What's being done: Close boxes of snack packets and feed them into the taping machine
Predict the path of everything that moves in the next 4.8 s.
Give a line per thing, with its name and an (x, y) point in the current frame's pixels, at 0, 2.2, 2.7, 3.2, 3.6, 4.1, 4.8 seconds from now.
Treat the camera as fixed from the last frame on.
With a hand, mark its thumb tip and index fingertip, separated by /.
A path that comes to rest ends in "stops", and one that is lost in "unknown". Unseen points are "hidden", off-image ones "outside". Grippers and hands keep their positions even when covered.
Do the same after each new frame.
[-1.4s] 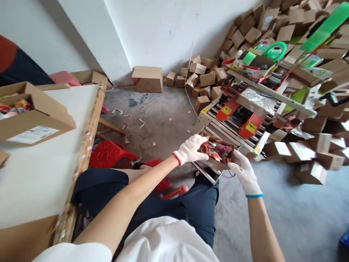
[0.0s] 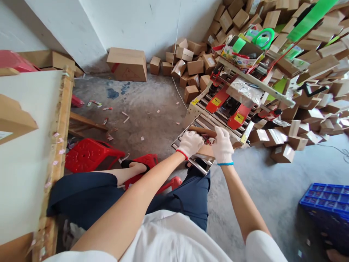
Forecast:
small cardboard box of snack packets: hidden outside (166, 142) (216, 151) (210, 147) (206, 142) (208, 137)
left hand: (202, 142)/(199, 143) outside (193, 175)/(191, 160) (227, 172)/(226, 151) (202, 157)/(203, 147) (201, 144)/(200, 143) (204, 138)/(205, 134)
right hand: (214, 140)/(213, 128) (66, 168)/(70, 165) unknown

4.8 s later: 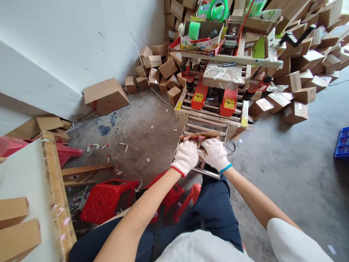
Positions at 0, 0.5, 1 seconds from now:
right hand: (198, 150)/(201, 145) (200, 146)/(199, 146) (203, 151)/(204, 138)

